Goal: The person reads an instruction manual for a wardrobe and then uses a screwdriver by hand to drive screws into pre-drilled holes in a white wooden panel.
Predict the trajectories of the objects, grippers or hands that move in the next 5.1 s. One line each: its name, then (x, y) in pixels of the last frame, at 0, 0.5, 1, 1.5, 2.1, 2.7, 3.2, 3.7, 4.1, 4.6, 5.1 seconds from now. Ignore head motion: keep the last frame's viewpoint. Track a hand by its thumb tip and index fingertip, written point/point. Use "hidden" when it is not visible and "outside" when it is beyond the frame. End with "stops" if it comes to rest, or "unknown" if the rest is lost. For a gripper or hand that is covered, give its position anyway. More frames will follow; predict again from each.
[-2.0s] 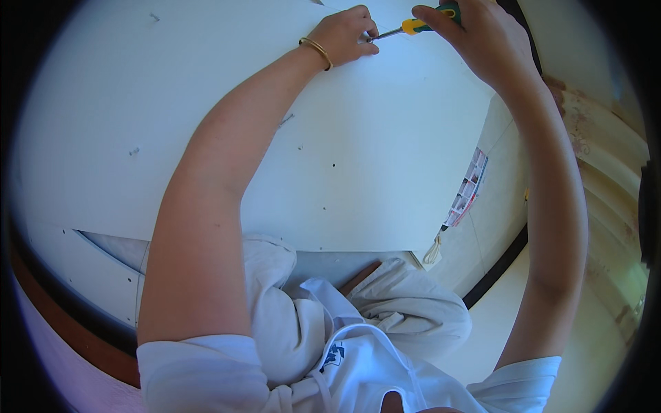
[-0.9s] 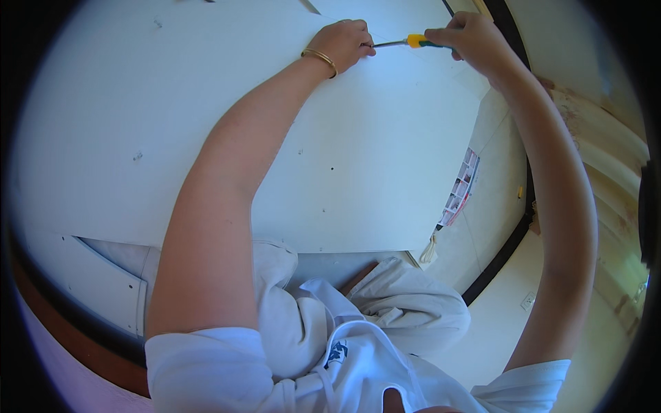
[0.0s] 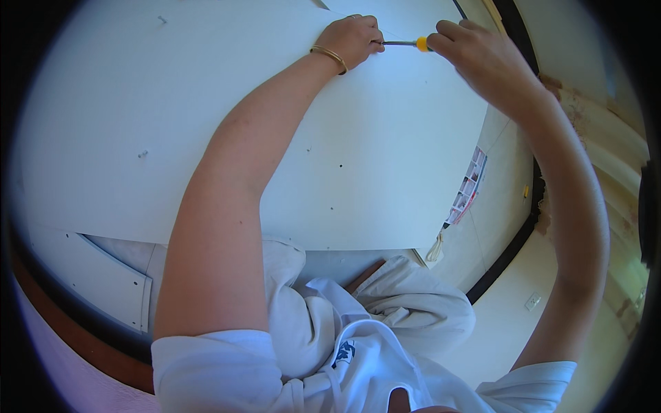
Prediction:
yellow and green screwdriver: (422, 44) (417, 39) (406, 42) (415, 46) (426, 50) (432, 56) (435, 58) (435, 53) (423, 52) (435, 58) (469, 87)
metal cam screw: (379, 42) (379, 42) (377, 42) (376, 46) (379, 45) (382, 47) (383, 48) (380, 47) (381, 47) (380, 48) (384, 59)
left hand: (382, 47)/(376, 44) (381, 47)/(374, 47) (382, 42)/(380, 37) (358, 29)/(352, 19) (363, 25)/(358, 20) (363, 28)/(359, 24) (365, 28)/(360, 23) (365, 28)/(359, 25) (363, 28)/(358, 26) (365, 27)/(361, 25) (371, 57)/(373, 51)
right hand: (449, 58)/(442, 45) (430, 41)/(443, 42) (450, 55)/(434, 38) (441, 60)/(440, 49) (461, 65)/(442, 45) (461, 73)/(443, 53) (457, 65)/(449, 49) (440, 54)/(437, 54) (453, 70)/(446, 55) (434, 59)/(445, 65) (452, 102)/(465, 107)

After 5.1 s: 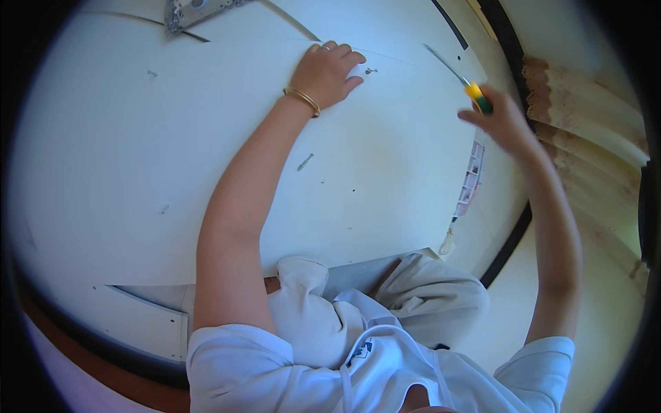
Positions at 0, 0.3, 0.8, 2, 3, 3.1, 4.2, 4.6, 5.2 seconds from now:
yellow and green screwdriver: (472, 90) (420, 187) (412, 184) (418, 183) (305, 236) (313, 254) (365, 240) (397, 188) (389, 178)
metal cam screw: (305, 162) (305, 162) (305, 162) hidden (241, 229) (244, 229) (331, 197) (357, 188) hidden
left hand: (356, 70)/(356, 62) (349, 73)/(344, 68) (331, 61)/(325, 60) (389, 149)/(396, 113) (214, 223)/(217, 220) (216, 222)/(218, 219) (333, 172)/(330, 174) (330, 173)/(327, 178) (335, 171)/(334, 173)
right hand: (454, 112)/(470, 113) (413, 191)/(421, 187) (406, 188)/(411, 183) (411, 187)/(413, 181) (305, 248)/(303, 237) (312, 258)/(308, 247) (361, 253)/(359, 253) (381, 194)/(378, 195) (379, 189)/(379, 181)

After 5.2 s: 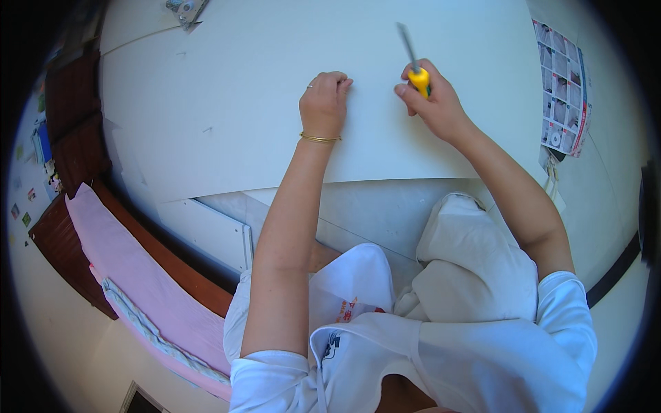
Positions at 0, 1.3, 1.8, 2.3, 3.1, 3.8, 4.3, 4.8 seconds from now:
yellow and green screwdriver: (417, 76) (342, 85) (309, 93) (312, 91) (330, 76) (356, 80) (376, 77) (382, 80)
metal cam screw: hidden (342, 81) (339, 82) (338, 83) (341, 80) (355, 77) (366, 75) (372, 73)
left hand: (347, 78)/(342, 79) (363, 70)/(358, 70) (366, 70)/(365, 70) (371, 68)/(360, 72) (366, 66)/(360, 69) (379, 78)/(373, 75) (388, 75)/(377, 72) (393, 73)/(385, 70)
right hand: (400, 90)/(406, 84) (367, 82)/(361, 81) (330, 91)/(311, 78) (336, 83)/(300, 74) (358, 64)/(340, 44) (384, 95)/(383, 88) (412, 96)/(392, 86) (416, 105)/(395, 84)

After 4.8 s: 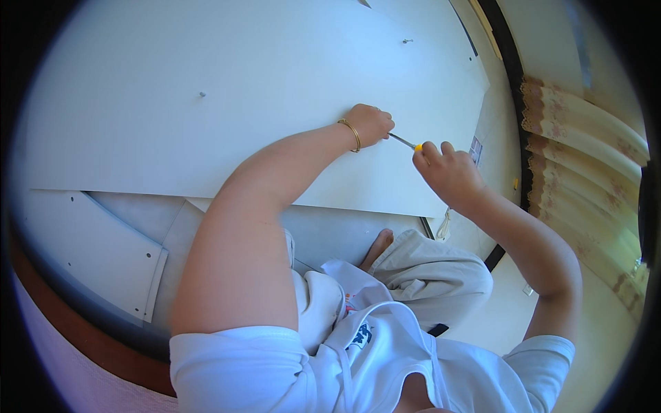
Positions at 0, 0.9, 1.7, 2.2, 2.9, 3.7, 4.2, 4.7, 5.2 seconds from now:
right hand: (436, 172)/(432, 156) (442, 164)/(432, 148) (432, 165)/(428, 154) (435, 153)/(424, 142) (438, 162)/(429, 149) (434, 165)/(429, 153) (433, 153)/(433, 146) (437, 165)/(431, 151) (436, 164)/(428, 145)

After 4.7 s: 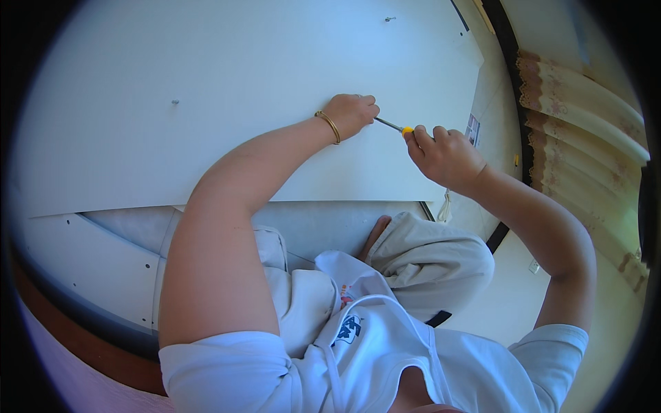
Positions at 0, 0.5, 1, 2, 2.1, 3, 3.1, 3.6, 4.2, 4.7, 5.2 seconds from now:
yellow and green screwdriver: (407, 131) (405, 128) (405, 133) (408, 149) (409, 149) (414, 157) (414, 155) (417, 153) (416, 149) (413, 150) (420, 145)
metal cam screw: (375, 118) (373, 115) (370, 117) (364, 124) (364, 126) (365, 128) (364, 127) (366, 126) (366, 121) stops
left hand: (372, 120)/(367, 117) (373, 117)/(366, 115) (367, 122)/(377, 108) (335, 29)/(328, 4) (337, 21)/outside outside stops
right hand: (429, 150)/(421, 136) (427, 149)/(418, 129) (425, 149)/(421, 135) (427, 177)/(409, 148) (431, 177)/(411, 147) (423, 163)/(423, 156) (424, 162)/(424, 154) (443, 179)/(417, 154) (427, 155)/(423, 145) (434, 175)/(414, 147) (432, 153)/(428, 140)

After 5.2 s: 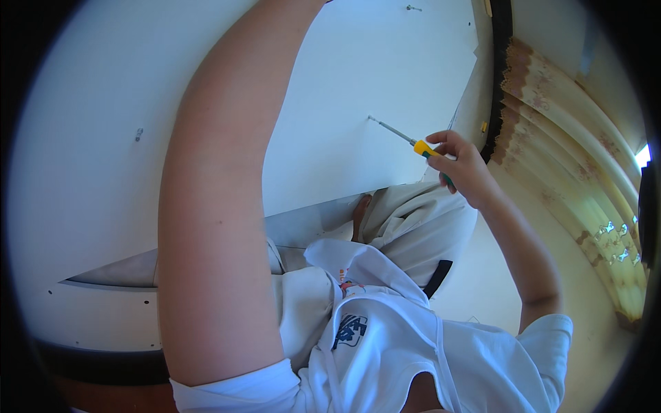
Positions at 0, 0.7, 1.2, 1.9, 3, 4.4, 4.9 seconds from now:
yellow and green screwdriver: (421, 148) (420, 148) (419, 152) (411, 147) (415, 137) (452, 122) (441, 121)
printed instruction sheet: (451, 128) (451, 128) (451, 128) (451, 128) (400, 91) (374, 138) (369, 134)
left hand: outside outside outside outside (281, 144)/(279, 104) (345, 173)/(361, 150) (343, 178)/(354, 152)
right hand: (434, 160)/(428, 143) (433, 170)/(422, 151) (429, 163)/(424, 145) (413, 163)/(412, 160) (411, 127)/(408, 135) (449, 117)/(440, 110) (447, 114)/(438, 115)

